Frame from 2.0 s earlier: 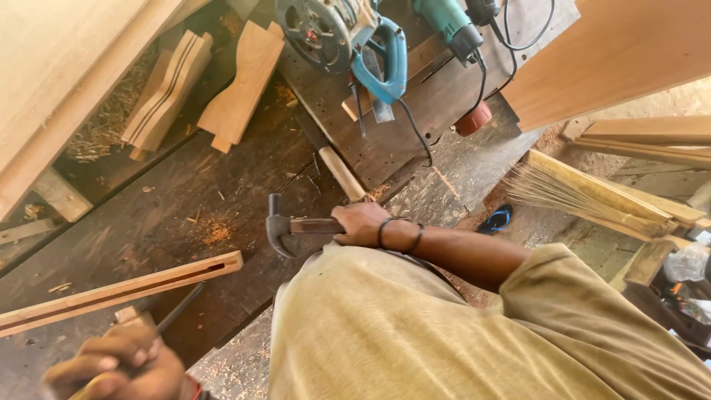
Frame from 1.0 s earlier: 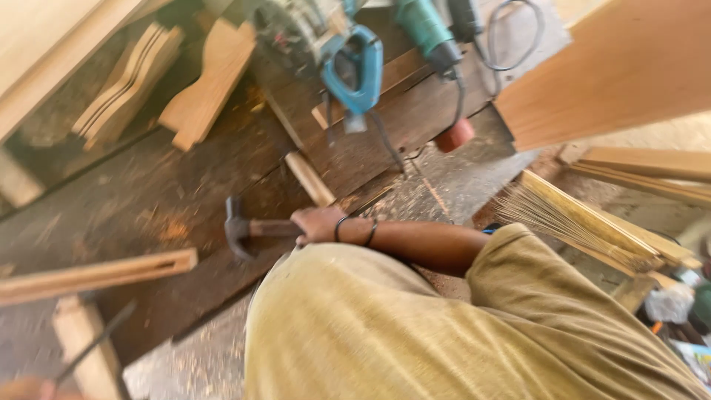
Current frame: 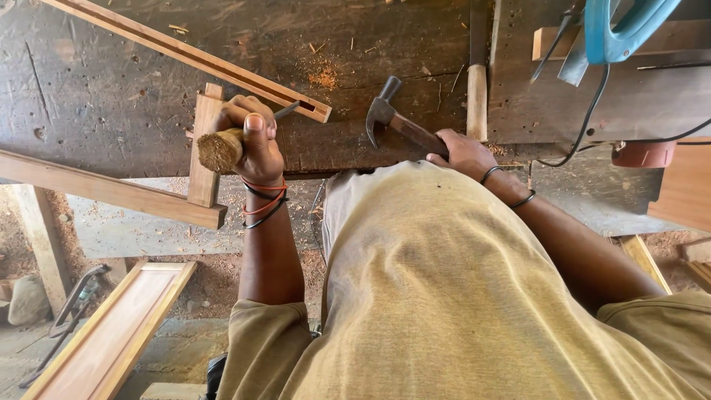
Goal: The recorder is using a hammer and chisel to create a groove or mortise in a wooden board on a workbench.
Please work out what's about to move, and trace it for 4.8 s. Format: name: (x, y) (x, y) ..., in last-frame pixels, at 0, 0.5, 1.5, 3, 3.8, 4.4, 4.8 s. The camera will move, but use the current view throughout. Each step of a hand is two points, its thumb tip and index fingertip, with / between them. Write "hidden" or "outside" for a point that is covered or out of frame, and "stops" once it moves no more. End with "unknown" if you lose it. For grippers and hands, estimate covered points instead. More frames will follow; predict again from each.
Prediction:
claw hammer with wooden handle: (410, 130) (410, 122) (349, 80) (314, 125) (281, 133) (309, 119) (283, 124)
narrow chisel with dark handle: (247, 133) (248, 128) (242, 124) (270, 108) (261, 107) (274, 103) (268, 101)
left hand: (255, 115)/(257, 128) (258, 114)/(258, 127) (239, 109)/(244, 120) (281, 106)/(274, 110) (259, 96)/(261, 106) (270, 95)/(269, 104) (270, 86)/(268, 97)
right hand: (427, 158)/(439, 138) (437, 156)/(448, 141) (395, 138)/(416, 93) (367, 149)/(372, 100) (357, 153)/(359, 99) (360, 146)/(368, 100) (354, 147)/(356, 97)

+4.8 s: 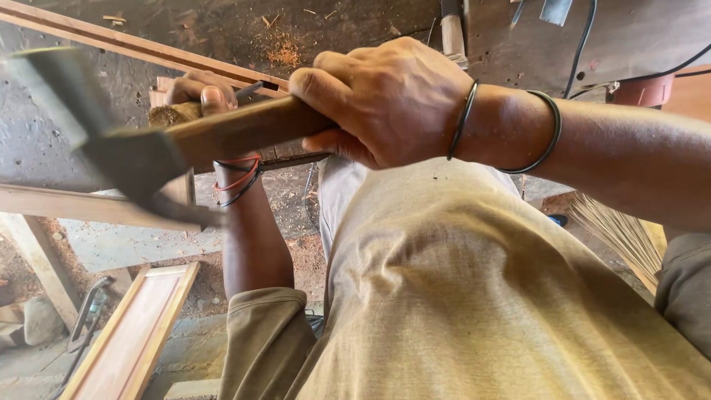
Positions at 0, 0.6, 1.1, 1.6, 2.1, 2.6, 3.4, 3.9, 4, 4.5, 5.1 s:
claw hammer with wooden handle: (228, 133) (238, 120) (265, 86) (328, 90) (319, 56) outside outside (393, 95) (393, 88) (382, 81) outside
narrow chisel with dark handle: (211, 106) (207, 111) (270, 128) (147, 109) (300, 46) (272, 4) (279, 12) stops
wide chisel with pale handle: (451, 22) (451, 22) (451, 22) (451, 22) (451, 22) outside (62, 13) (66, 176) (81, 195) (136, 214) (157, 223)
left hand: (210, 87)/(214, 99) (215, 95)/(215, 101) (303, 123)/(288, 133) (79, 97)/(111, 104) (321, 68)/(331, 31) (289, 15)/outside (353, 164)/(340, 39) (112, 169)/(86, 152) (129, 202)/(109, 189) (176, 185)/(178, 184) (202, 185)/(211, 188)
right hand: (312, 147)/(301, 90) (312, 142)/(312, 90) (339, 123)/(343, 84) (431, 129)/(447, 114) (420, 140)/(439, 120) (465, 79)/(497, 54) (337, 86)/(320, 111) (426, 129)/(433, 93) (430, 121)/(442, 92) (441, 93)/(448, 75) (415, 40)/(431, 16)

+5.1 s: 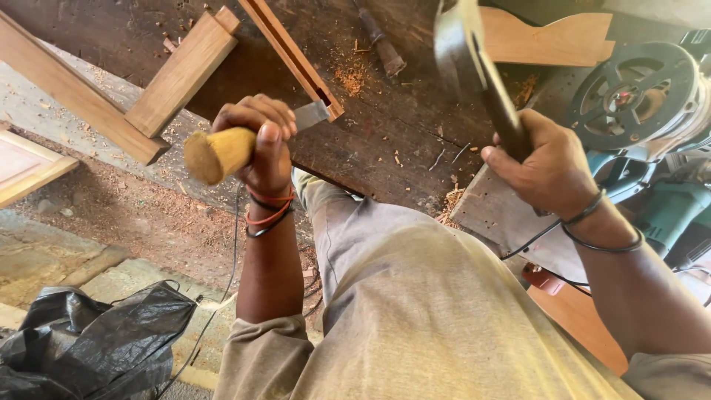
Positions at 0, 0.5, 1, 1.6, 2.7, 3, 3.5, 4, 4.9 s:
claw hammer with wooden handle: (494, 98) (469, 102) (454, 112) (469, 119) (363, 82) (273, 85) (250, 76) (256, 71) (268, 95)
wide chisel with pale handle: (258, 138) (238, 177) (240, 135) (232, 98) (226, 88) (246, 83) (278, 75) (267, 79) (248, 85)
left hand: (269, 119)/(265, 124) (224, 179)/(221, 171) (240, 122)/(236, 120) (243, 77)/(242, 83) (253, 62)/(246, 64) (262, 72)/(254, 63) (270, 59)/(265, 62) (261, 78)/(262, 68) (273, 68)/(269, 76)
right hand: (487, 152)/(506, 146) (465, 160)/(481, 152) (451, 169)/(468, 165) (464, 177)/(487, 169) (412, 164)/(443, 120) (372, 165)/(407, 109) (352, 150)/(386, 102) (362, 158)/(397, 102) (368, 162)/(397, 113)

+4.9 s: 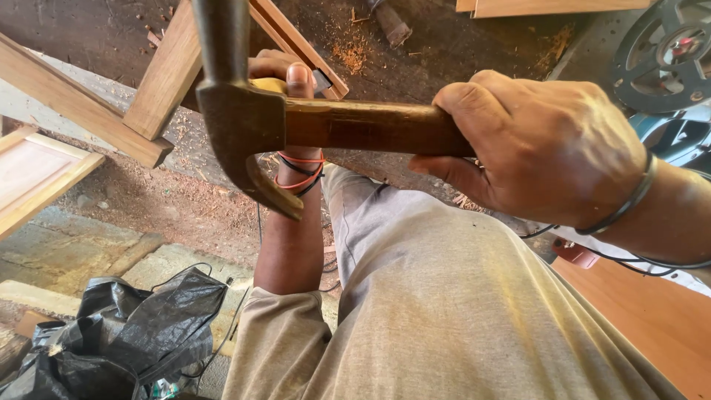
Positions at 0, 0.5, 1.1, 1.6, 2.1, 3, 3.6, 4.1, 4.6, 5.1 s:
claw hammer with wooden handle: (333, 124) (335, 131) (325, 143) (320, 137) (324, 111) (352, 95) (365, 94) (363, 106) (382, 69) (367, 91)
wide chisel with pale handle: (276, 87) (274, 92) (277, 89) (284, 75) (316, 74) (291, 45) (296, 91) (300, 129) (302, 87) (305, 42)
left hand: (302, 66)/(297, 74) (300, 69)/(293, 80) (308, 57)/(302, 67) (316, 48)/(324, 38) (309, 66)/(289, 66) (335, 38)/(315, 21) (334, 47)/(324, 59) (333, 63)/(318, 72) (335, 43)/(323, 36) (333, 40)/(318, 34)
right hand: (423, 169)/(456, 112) (418, 173)/(448, 113) (422, 184)/(456, 119) (418, 176)/(460, 110) (430, 168)/(475, 99) (437, 150)/(481, 103) (437, 153)/(478, 107) (436, 162)/(470, 111) (456, 149)/(512, 83) (455, 150)/(494, 98)

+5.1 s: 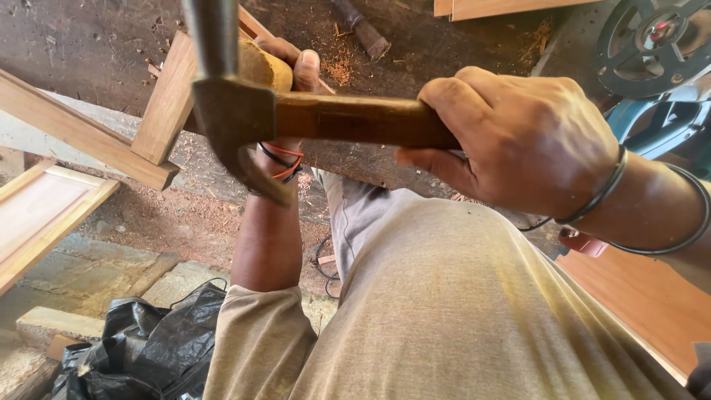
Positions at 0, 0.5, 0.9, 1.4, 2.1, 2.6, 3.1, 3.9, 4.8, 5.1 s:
claw hammer with wooden handle: (322, 117) (334, 111) (331, 120) (331, 134) (334, 123) (349, 97) (354, 89) (377, 77) (336, 145) (334, 151)
wide chisel with pale handle: (276, 74) (273, 78) (271, 81) (286, 90) (273, 85) (212, 129) (231, 123) (257, 125) (274, 114) (271, 123)
left hand: (302, 69)/(287, 65) (286, 72)/(264, 62) (309, 69)/(295, 79) (321, 65)/(307, 75) (310, 81)/(290, 75) (285, 97)/(252, 74) (297, 97)/(297, 86) (300, 96)/(284, 87) (309, 104)/(293, 110) (309, 104)/(294, 112)
right hand: (412, 159)/(440, 107) (424, 169)/(455, 104) (424, 177)/(451, 109) (413, 176)/(444, 116) (415, 168)/(449, 108) (425, 155)/(460, 89) (422, 154)/(454, 90) (429, 147)/(463, 89) (407, 185)/(428, 123) (403, 184)/(424, 123)

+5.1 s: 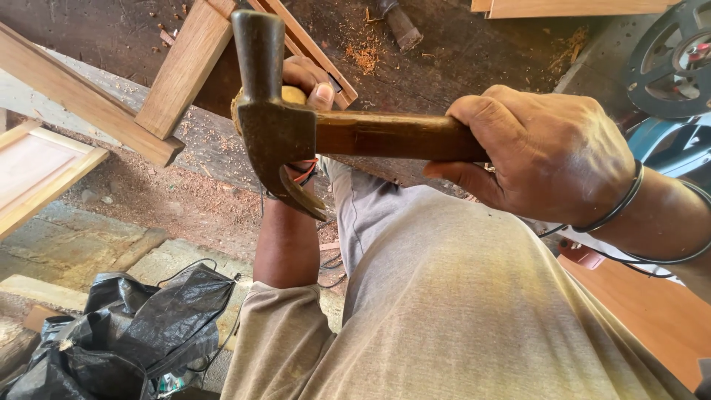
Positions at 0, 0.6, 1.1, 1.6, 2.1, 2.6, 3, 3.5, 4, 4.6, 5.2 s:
claw hammer with wooden handle: (361, 134) (346, 133) (367, 93) (457, 105) (462, 86) (386, 143) (335, 152) (330, 146) (337, 135) (358, 92) (360, 121)
wide chisel with pale handle: (291, 98) (287, 98) (253, 85) (263, 115) (280, 108) (267, 114) (289, 109) (294, 94) (301, 81) (280, 112) hidden
left hand: (333, 82)/(316, 89) (329, 83)/(314, 93) (317, 76)/(305, 77) (302, 85)/(290, 95) (319, 81)/(308, 92) (317, 89)/(308, 91) (328, 88)/(314, 97) (337, 77)/(323, 86) (339, 62)/(325, 72) (318, 101)/(309, 79) (341, 72)/(326, 73)
right hand: (429, 178)/(461, 115) (418, 171)/(454, 114) (427, 158)/(454, 100) (481, 157)/(496, 142) (483, 148)/(503, 129) (439, 191)/(467, 131) (414, 189)/(449, 129) (414, 185)/(453, 121) (424, 184)/(467, 119) (430, 159)/(468, 100) (432, 183)/(474, 122)

